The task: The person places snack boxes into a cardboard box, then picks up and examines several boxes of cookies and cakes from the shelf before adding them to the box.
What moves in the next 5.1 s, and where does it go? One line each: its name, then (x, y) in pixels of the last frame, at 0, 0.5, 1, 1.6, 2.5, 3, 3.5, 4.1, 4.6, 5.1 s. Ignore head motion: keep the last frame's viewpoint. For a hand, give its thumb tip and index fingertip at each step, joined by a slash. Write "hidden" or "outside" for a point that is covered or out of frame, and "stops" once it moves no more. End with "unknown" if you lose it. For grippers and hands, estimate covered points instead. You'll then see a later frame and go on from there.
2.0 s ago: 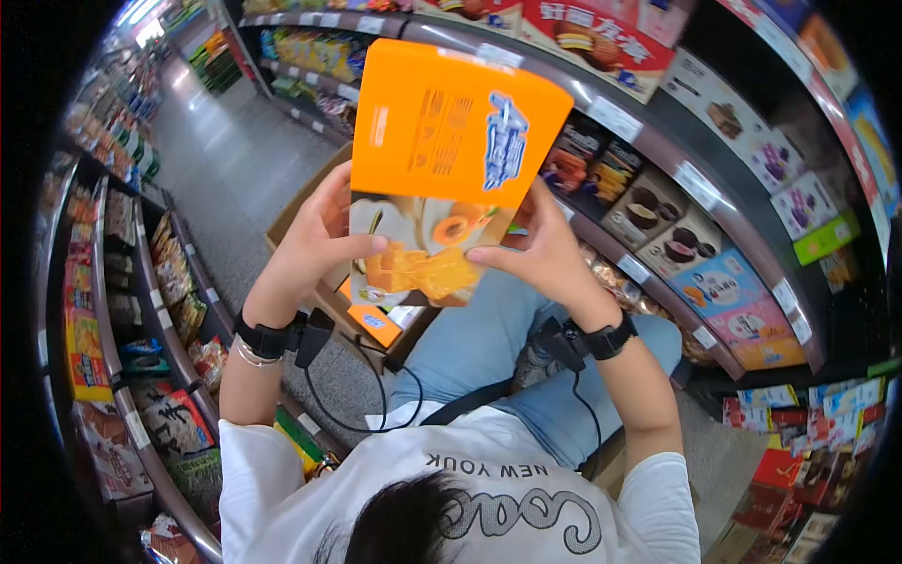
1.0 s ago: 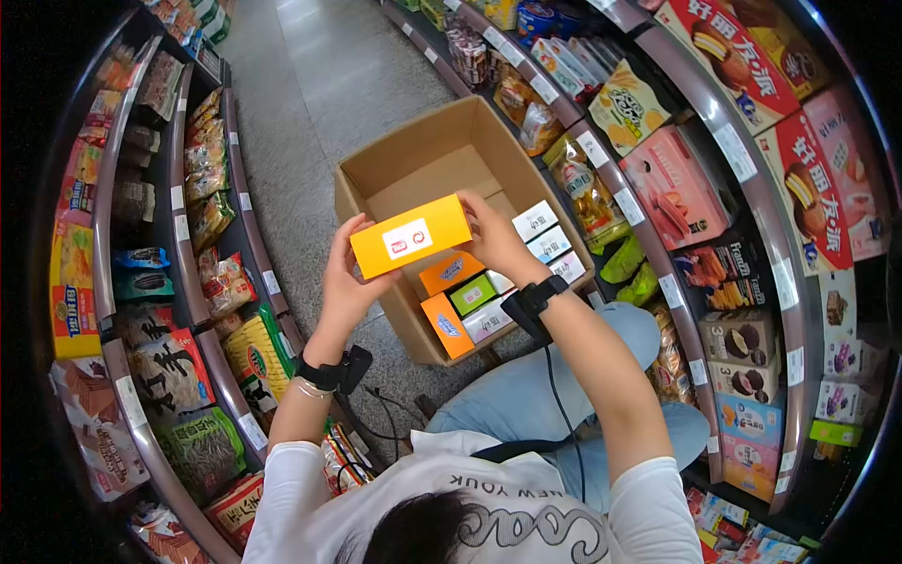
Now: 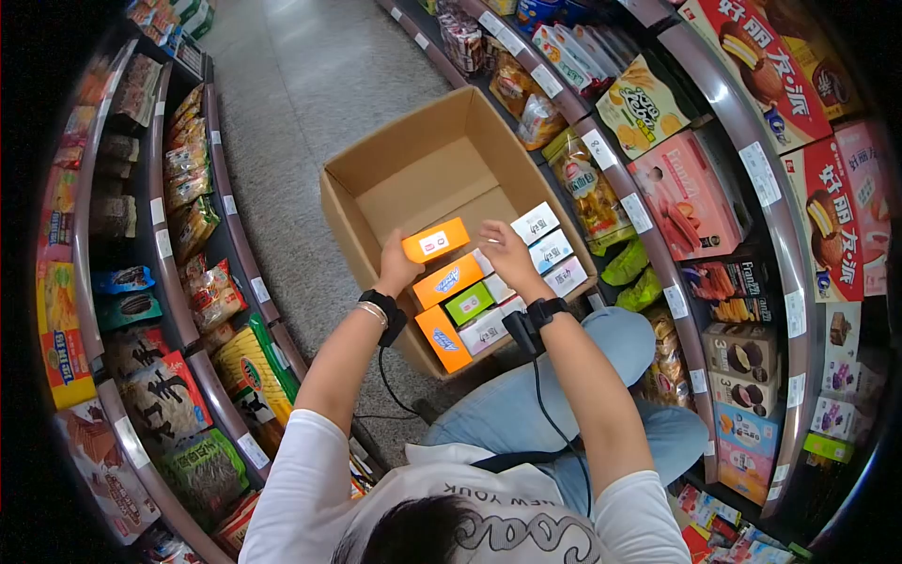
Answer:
orange cracker box: (435, 241) (430, 251) (432, 252) (444, 257) (446, 277) stops
lime green snack box: (827, 448) (827, 448) (827, 448) (827, 448) (827, 448) (830, 446) (831, 440) (831, 436) (830, 430) (834, 429)
left hand: (421, 265)/(408, 240) (413, 276)/(409, 243) (426, 274)/(425, 243) (446, 241)/(438, 227) (752, 453)/(766, 441) (788, 454)/(798, 446) (785, 443)/(795, 436) (786, 437)/(796, 431) stops
right hand: (481, 246)/(484, 225) (496, 252)/(497, 238) (508, 260)/(508, 246) (512, 265)/(512, 255) (790, 482)/(795, 476) (834, 449)/(838, 466) (832, 432)/(839, 455) (831, 433)/(840, 456) (831, 427)/(841, 451) (840, 418)/(843, 450)

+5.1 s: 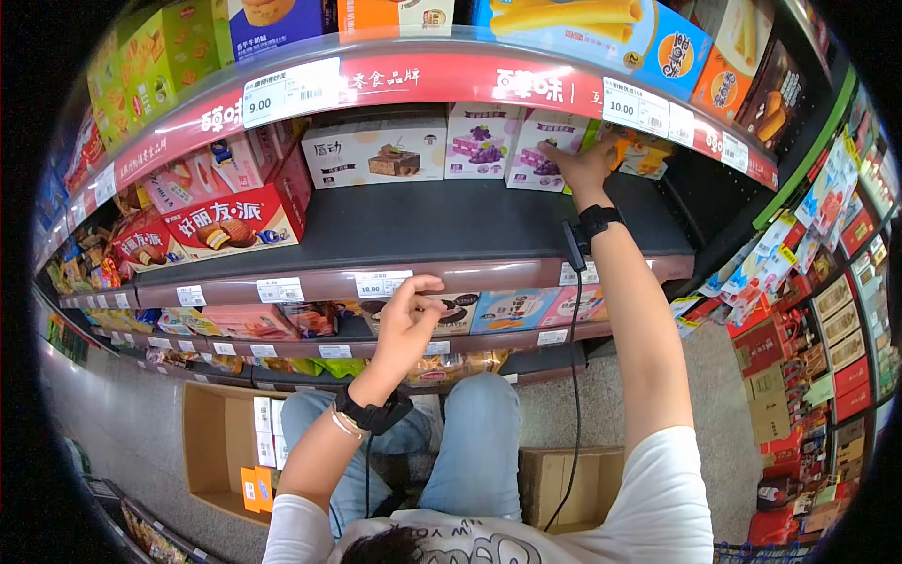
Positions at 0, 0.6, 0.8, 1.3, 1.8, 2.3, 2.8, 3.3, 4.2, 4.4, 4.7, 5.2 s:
tan VINAT cookie box: (371, 314) (371, 314) (371, 314) (371, 314) (371, 314) (371, 314) (384, 319) (367, 350) (353, 389) (353, 401) (347, 402) (246, 433)
left hand: (436, 307)/(437, 282) (436, 306)/(437, 280) (435, 307)/(437, 281) (443, 317)/(446, 296) (428, 357)/(428, 339) (404, 331)/(392, 297) (385, 358)/(380, 331) (344, 384)/(321, 346) (339, 411)/(321, 380) (332, 412)/(317, 383) (326, 416)/(306, 383) (221, 450)/(209, 434)
right hand: (542, 147)/(616, 129) (540, 146)/(611, 124) (543, 148)/(605, 124) (566, 181)/(592, 168) (505, 353)/(512, 327) (486, 327)/(493, 293) (407, 344)/(396, 302) (365, 379)/(373, 330) (354, 423)/(371, 390) (354, 427)/(360, 400) (352, 428)/(356, 400) (254, 467)/(242, 417)

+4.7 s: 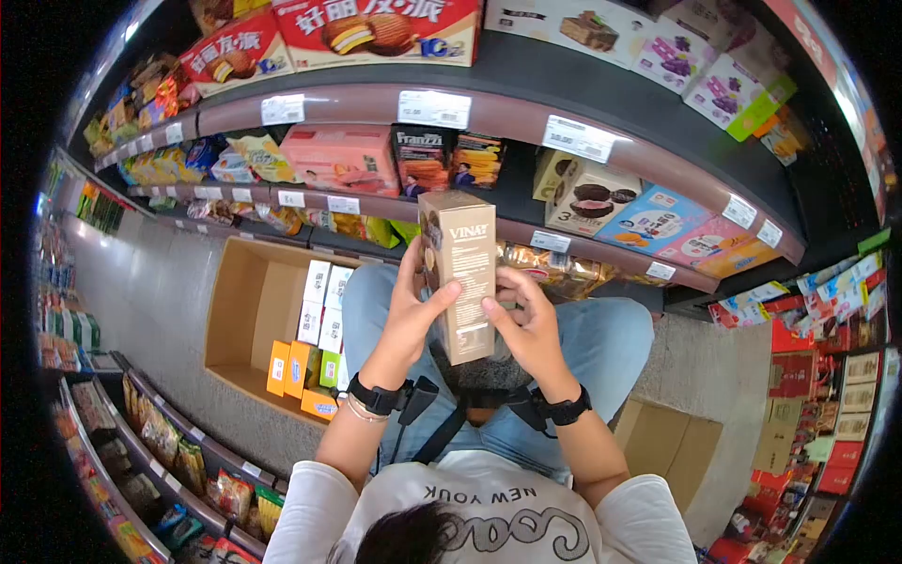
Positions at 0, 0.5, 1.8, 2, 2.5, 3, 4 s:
tan VINAT cookie box: (458, 276) (288, 302) (266, 287) (280, 280) (310, 278) (307, 280) hidden
left hand: (457, 283)/(422, 238) (275, 314)/(259, 291) (270, 301)/(252, 291) (285, 292)/(267, 286) (307, 287)/(300, 286) (298, 290)/(292, 285) (426, 181)/(412, 144)
right hand: (483, 306)/(494, 272) (321, 344)/(321, 269) (271, 267)/(278, 264) (287, 263)/(291, 262) (293, 264)/(295, 263) (297, 264)/(298, 263) (490, 203)/(491, 191)

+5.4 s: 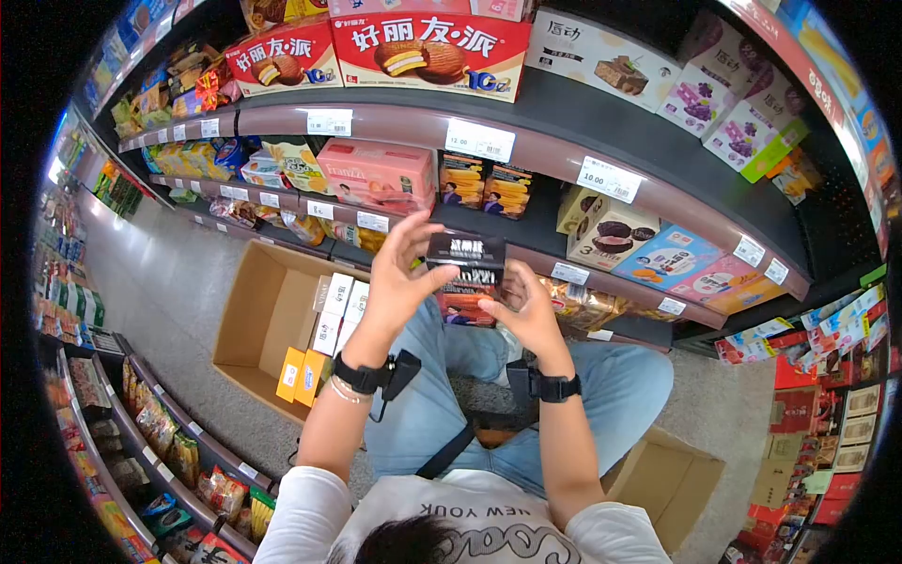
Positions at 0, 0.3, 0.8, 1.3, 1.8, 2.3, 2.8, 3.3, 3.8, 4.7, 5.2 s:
black and red Franzzi cookie box: (465, 275) (471, 276) (461, 293) (469, 272) (478, 296) (446, 285) (403, 280) (287, 318) (255, 359) (248, 316) (283, 325)
left hand: (455, 273)/(431, 216) (464, 285)/(447, 241) (435, 258)/(443, 247) (457, 258)/(456, 248) (461, 277)/(455, 246) (374, 268)/(411, 246) (329, 266)/(367, 246) (286, 333)/(270, 301) (259, 378)/(240, 352) (253, 328)/(239, 319) (290, 337)/(275, 331)
right hand: (482, 303)/(494, 265) (485, 309)/(501, 276) (472, 320)/(482, 283) (460, 326)/(510, 257) (469, 329)/(491, 264) (500, 295)/(508, 267) (449, 328)/(464, 275) (314, 340)/(312, 287) (279, 364)/(268, 336) (259, 310)/(258, 295) (283, 313)/(292, 310)

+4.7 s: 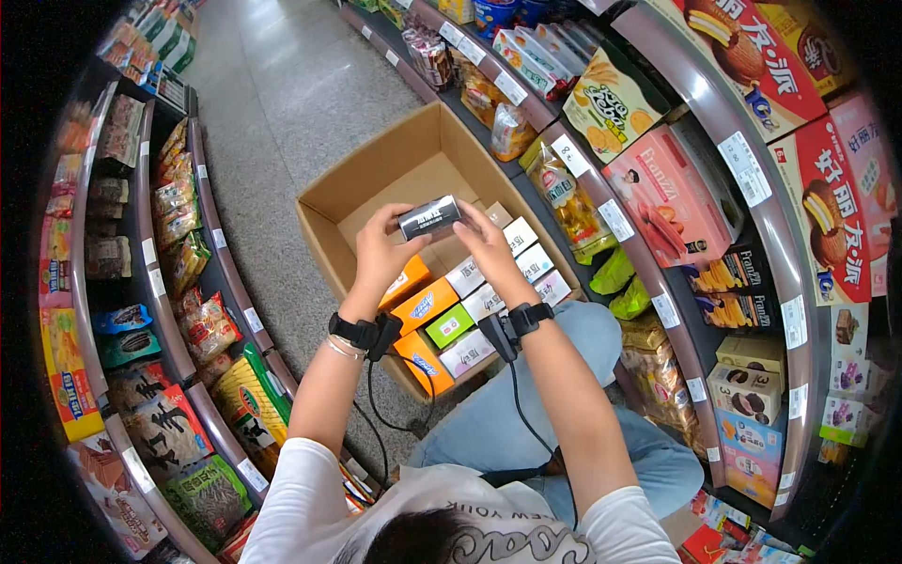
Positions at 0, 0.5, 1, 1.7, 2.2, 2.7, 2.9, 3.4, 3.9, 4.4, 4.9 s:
black and red Franzzi cookie box: (430, 219) (445, 243) (466, 245) (458, 252) stops
cream VINAT cookie box: (747, 395) (747, 395) (747, 395) (747, 395) (747, 395) (747, 395) (747, 395) (745, 398) (740, 401) (716, 397) (679, 380)
left hand: (424, 237)/(411, 211) (444, 260)/(429, 240) (461, 261)/(446, 245) (454, 254)/(448, 256) (442, 234)/(445, 230) (603, 255)/(609, 243) (683, 315)/(699, 296) (752, 415)/(777, 398) (742, 429)/(776, 400) (748, 443)/(766, 401) (733, 388)/(730, 372)
right hand: (454, 225)/(455, 200) (459, 232)/(461, 229) (488, 231)/(481, 237) (504, 228)/(493, 236) (515, 228)/(499, 230) (663, 287)/(656, 270) (727, 343)/(730, 327) (755, 422)/(779, 423) (745, 438)/(756, 441) (743, 453)/(760, 434) (693, 454)/(720, 435)

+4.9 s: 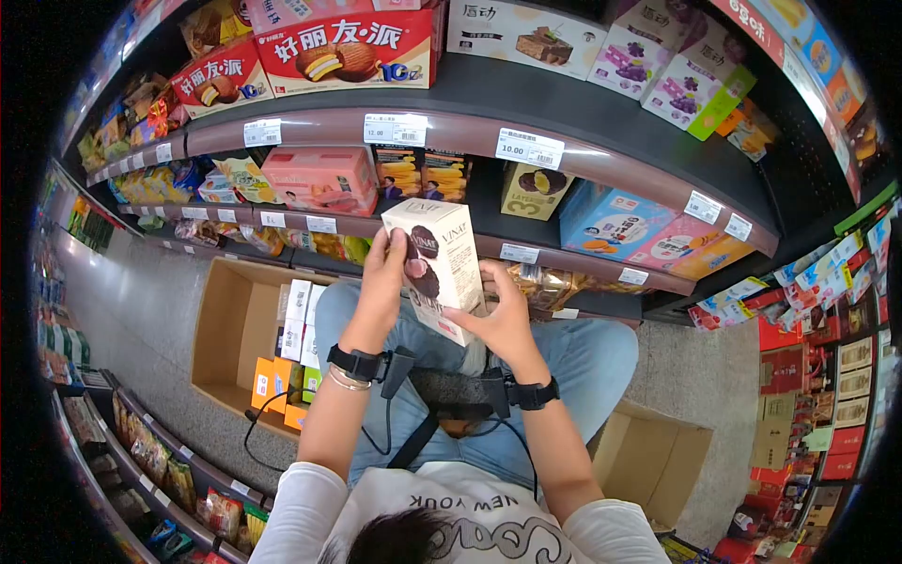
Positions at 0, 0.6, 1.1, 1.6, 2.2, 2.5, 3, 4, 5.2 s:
cream VINAT cookie box: (435, 269) (422, 276) (308, 264) (205, 306) (243, 295) (258, 295) (272, 293) stops
left hand: (398, 231)/(410, 222) (403, 254)/(392, 225) (294, 280)/(261, 244) (195, 327)/(174, 300) (249, 303)/(232, 300) (264, 303)/(249, 302) (278, 299)/(266, 298) (261, 281)/(258, 276) (528, 192)/(523, 162)
right hand: (450, 311)/(473, 269) (441, 302)/(447, 276) (304, 302)/(320, 228) (226, 308)/(203, 272) (266, 294)/(259, 284) (278, 296)/(272, 284) (286, 298)/(280, 290) (274, 269)/(274, 260) (554, 194)/(563, 168)

